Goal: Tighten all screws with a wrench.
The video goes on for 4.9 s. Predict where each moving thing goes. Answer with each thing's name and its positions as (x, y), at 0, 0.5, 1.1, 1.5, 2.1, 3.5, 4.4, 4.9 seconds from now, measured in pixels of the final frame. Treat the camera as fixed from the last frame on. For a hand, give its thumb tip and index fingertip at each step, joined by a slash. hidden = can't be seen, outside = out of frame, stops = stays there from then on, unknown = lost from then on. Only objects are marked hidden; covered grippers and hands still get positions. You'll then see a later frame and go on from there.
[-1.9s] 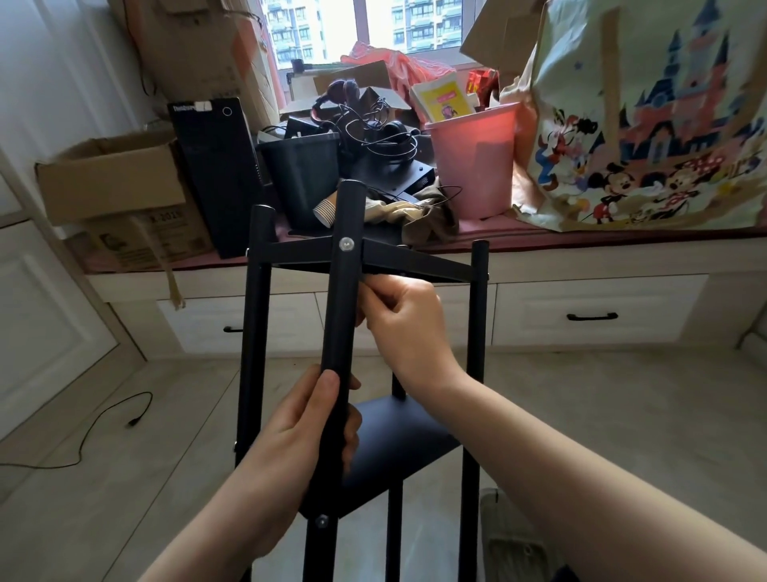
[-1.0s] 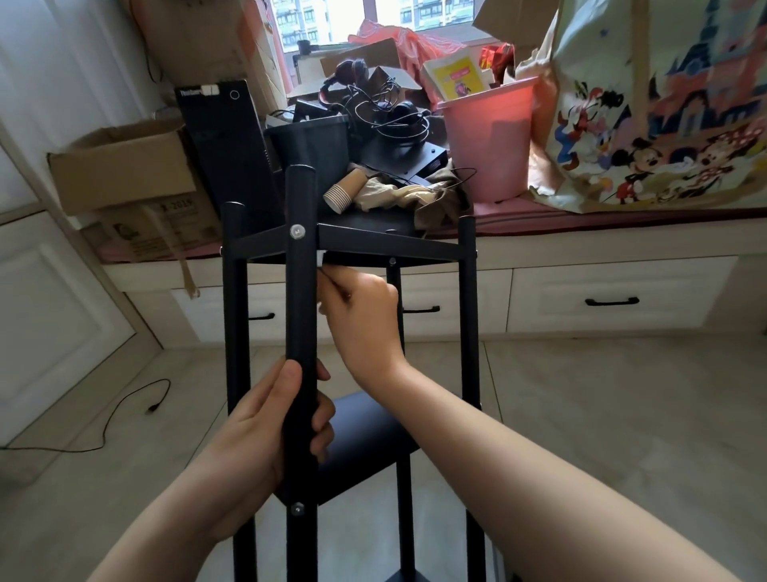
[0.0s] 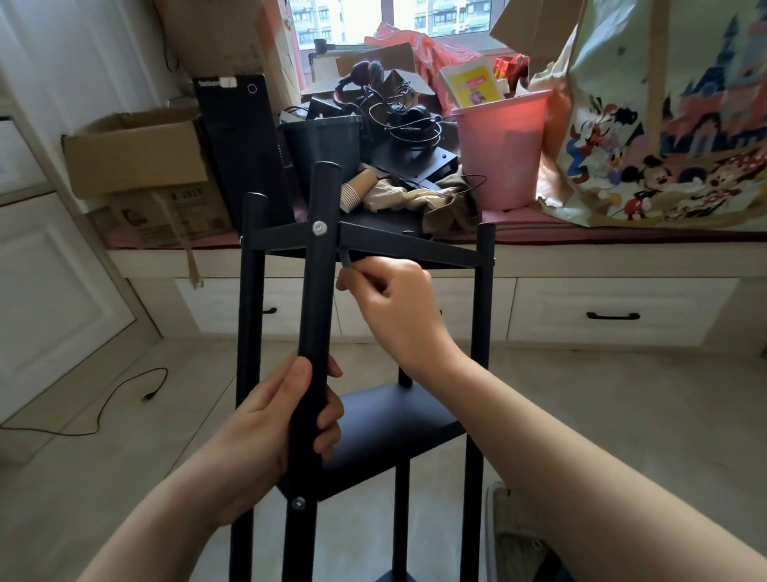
black three-tier metal shelf rack: (378, 432) (359, 430) (351, 432) (354, 431) (359, 433) (368, 432) (344, 414) (310, 425)
small silver open-end wrench: (345, 258) (333, 260) (319, 262) (328, 264) (328, 260) (405, 310) (452, 309) (397, 323)
left hand: (310, 362)/(341, 379) (303, 354)/(335, 383) (283, 362)/(320, 387) (283, 356)/(317, 384) (289, 360)/(319, 386) (298, 358)/(331, 381) (260, 350)/(263, 338) (211, 366)/(211, 356)
right hand: (349, 270)/(340, 285) (329, 265)/(330, 301) (313, 265)/(306, 296) (330, 278)/(319, 295) (329, 269)/(323, 295) (405, 322)/(400, 333) (448, 324)/(437, 335) (396, 336)/(390, 351)

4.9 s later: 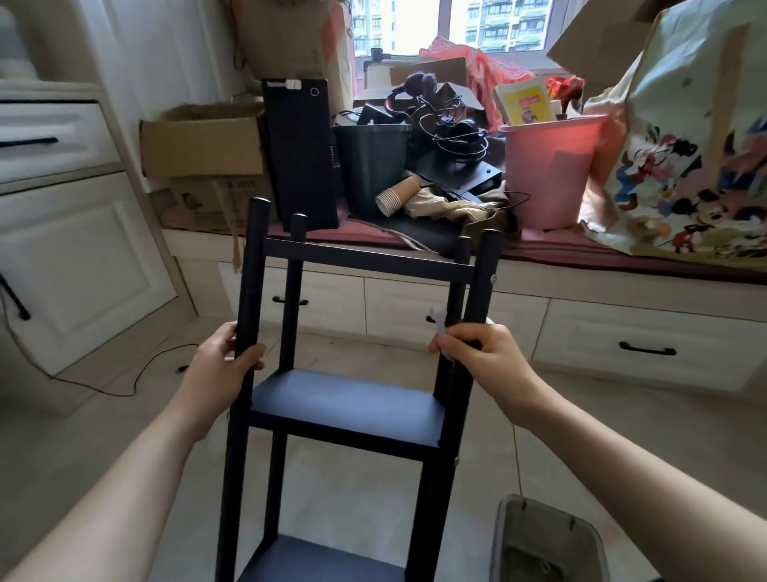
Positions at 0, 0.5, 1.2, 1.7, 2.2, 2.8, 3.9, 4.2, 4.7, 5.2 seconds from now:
black three-tier metal shelf rack: (348, 412) (345, 420) (354, 433) (405, 443) (437, 449) (430, 447) (432, 447) (431, 447) (435, 445) (442, 450)
small silver open-end wrench: (440, 326) (424, 328) (396, 287) (398, 273) (423, 273) (424, 288) (407, 261) (400, 262) (404, 263) (434, 266)
left hand: (261, 345)/(262, 335) (252, 349)/(250, 341) (346, 362)/(332, 337) (407, 365)/(404, 389) (400, 343)/(412, 377) (379, 345)/(396, 368) (378, 352)/(396, 376) (375, 353)/(391, 375) (380, 351)/(399, 377) (391, 353)/(404, 376)
right hand: (437, 339)/(430, 352) (421, 343)/(412, 356) (390, 310)/(378, 311) (392, 293)/(380, 296) (421, 294)/(407, 311) (425, 305)/(413, 319) (405, 269)/(396, 299) (390, 268)/(381, 294) (394, 274)/(390, 301) (434, 277)/(423, 294)

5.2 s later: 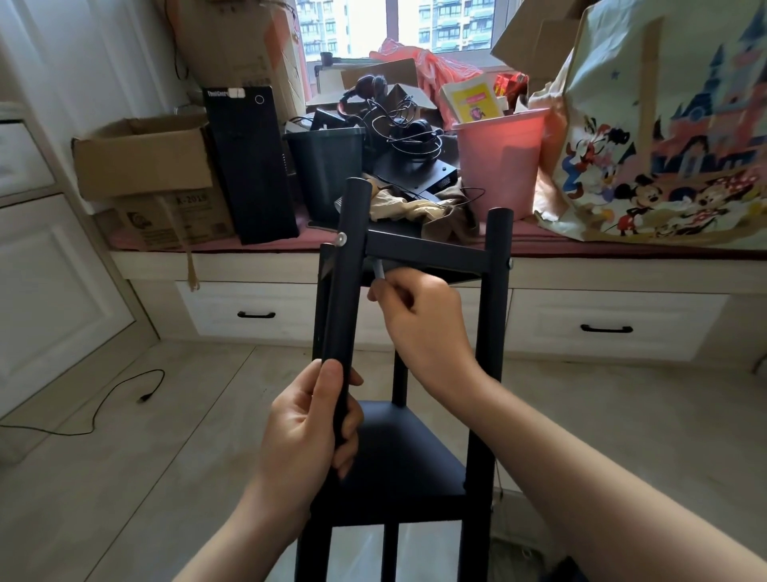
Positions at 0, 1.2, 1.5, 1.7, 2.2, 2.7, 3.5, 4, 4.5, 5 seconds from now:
black three-tier metal shelf rack: (395, 458) (394, 458) (393, 459) (394, 461) (396, 463) (398, 462) (394, 462) (387, 456) (388, 434) (385, 417)
small silver open-end wrench: (379, 270) (363, 267) (366, 271) (370, 275) (376, 268) (369, 268) (374, 277) (477, 276) (474, 257) (455, 255)
left hand: (334, 366)/(356, 386) (331, 369)/(355, 391) (331, 366)/(354, 390) (332, 365)/(355, 389) (333, 366)/(354, 388) (336, 366)/(359, 392) (331, 360)/(352, 390) (338, 349)/(353, 377) (318, 344)/(341, 365) (305, 324)/(310, 320)
right hand: (380, 282)/(370, 300) (358, 271)/(350, 284) (362, 280)/(361, 310) (370, 289)/(366, 314) (377, 278)/(369, 298) (365, 277)/(357, 295) (369, 296)/(370, 320) (469, 292)/(465, 307) (460, 281)/(448, 287) (439, 280)/(428, 285)

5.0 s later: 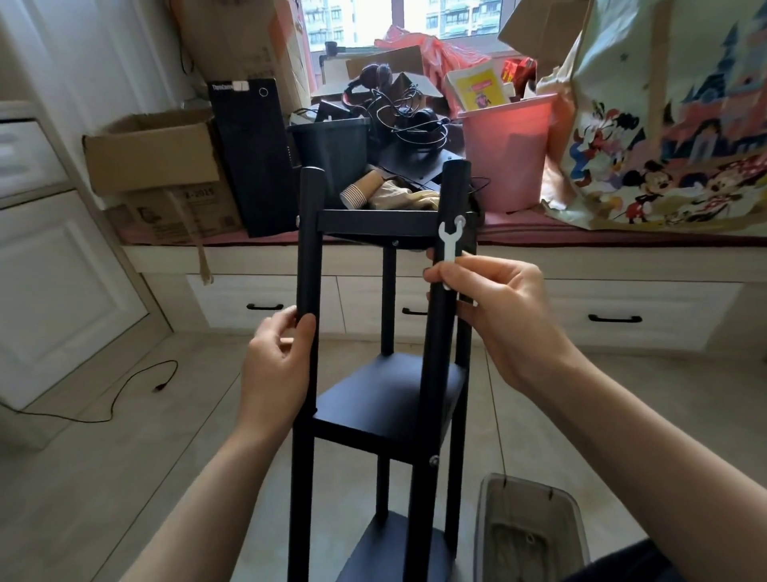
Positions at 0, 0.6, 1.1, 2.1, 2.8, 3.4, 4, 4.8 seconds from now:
black three-tier metal shelf rack: (383, 402) (383, 399) (382, 406) (374, 415) (377, 410) (364, 398) (336, 404) (333, 406)
small silver open-end wrench: (451, 244) (383, 247) (365, 271) hidden (368, 257) (376, 265) (352, 262) (394, 425)
left hand: (307, 313)/(312, 309) (337, 325)/(379, 354) (333, 324)/(375, 356) (325, 324)/(368, 357) (330, 322)/(370, 355) (329, 327)/(343, 331) (311, 422)/(286, 408) (316, 448)/(337, 470)
right hand: (435, 268)/(424, 273) (375, 272)/(363, 290) (362, 282)/(356, 306) (346, 261)/(337, 286) (364, 266)/(373, 303) (377, 282)/(360, 296) (354, 284)/(338, 300) (392, 440)/(379, 459)

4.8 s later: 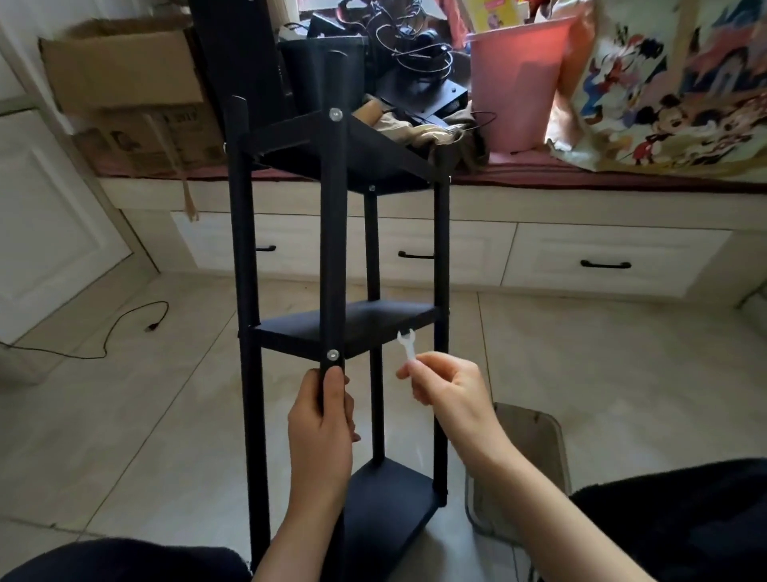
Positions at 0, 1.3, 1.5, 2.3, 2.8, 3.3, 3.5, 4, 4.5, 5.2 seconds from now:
black three-tier metal shelf rack: (348, 330) (335, 356) (341, 355) (353, 350) (363, 349) (358, 348) (361, 349) (362, 349) (356, 348) (354, 350)
small silver open-end wrench: (409, 347) (332, 381) (333, 378) (330, 374) (334, 366) (340, 372) (342, 372) (341, 366) (335, 368) (328, 371)
left hand: (333, 368)/(352, 388) (310, 386)/(304, 381) (317, 394)/(314, 376) (298, 383)/(312, 363) (300, 383)/(313, 364) (321, 383)/(306, 358) (322, 384)/(309, 357) (324, 386)/(309, 360) (312, 388)/(299, 363) (296, 381)/(284, 357)
right hand: (406, 361)/(394, 377) (337, 388)/(324, 409) (335, 380)/(321, 396) (334, 383)/(323, 380) (332, 375)/(326, 381) (343, 384)/(333, 390) (349, 384)/(340, 392) (344, 372)/(337, 380) (316, 365)/(308, 372) (335, 382)/(326, 393)

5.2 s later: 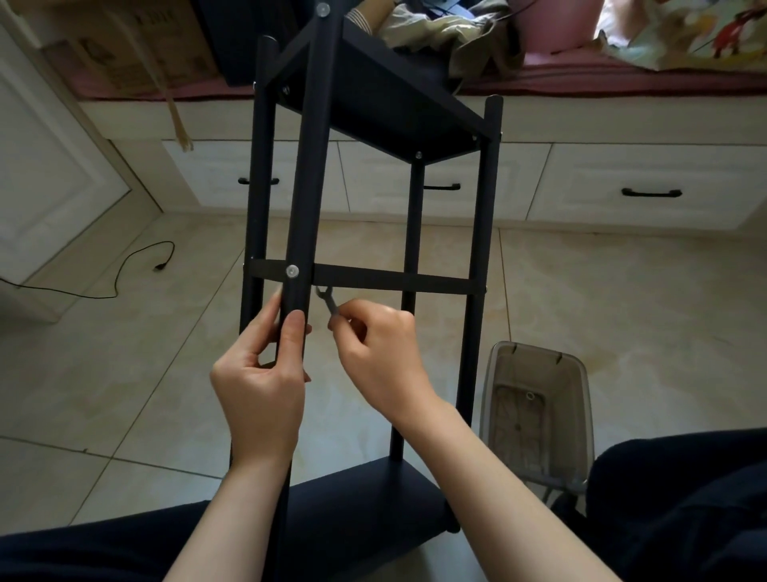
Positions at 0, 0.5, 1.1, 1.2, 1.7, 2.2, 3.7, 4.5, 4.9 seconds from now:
black three-tier metal shelf rack: (360, 278) (353, 281) (358, 281) (357, 279) (353, 278) (375, 267) (374, 274) (405, 262) (425, 258)
small silver open-end wrench: (331, 304) (311, 298) (308, 293) (308, 292) (479, 277) (477, 230) (365, 176) (398, 256) (414, 298)
left hand: (292, 313)/(279, 287) (281, 316)/(270, 287) (282, 315)/(269, 285) (280, 315)/(267, 285) (292, 314)/(270, 283) (293, 284)/(278, 259) (404, 338)/(391, 306) (373, 330)/(339, 287) (377, 319)/(357, 279)
right hand: (339, 315)/(330, 327) (316, 309)/(307, 321) (307, 297)/(296, 297) (307, 304)/(297, 305) (474, 287)/(469, 287) (474, 247)/(465, 248) (368, 196)/(353, 208) (406, 274)/(402, 272) (423, 309)/(412, 313)

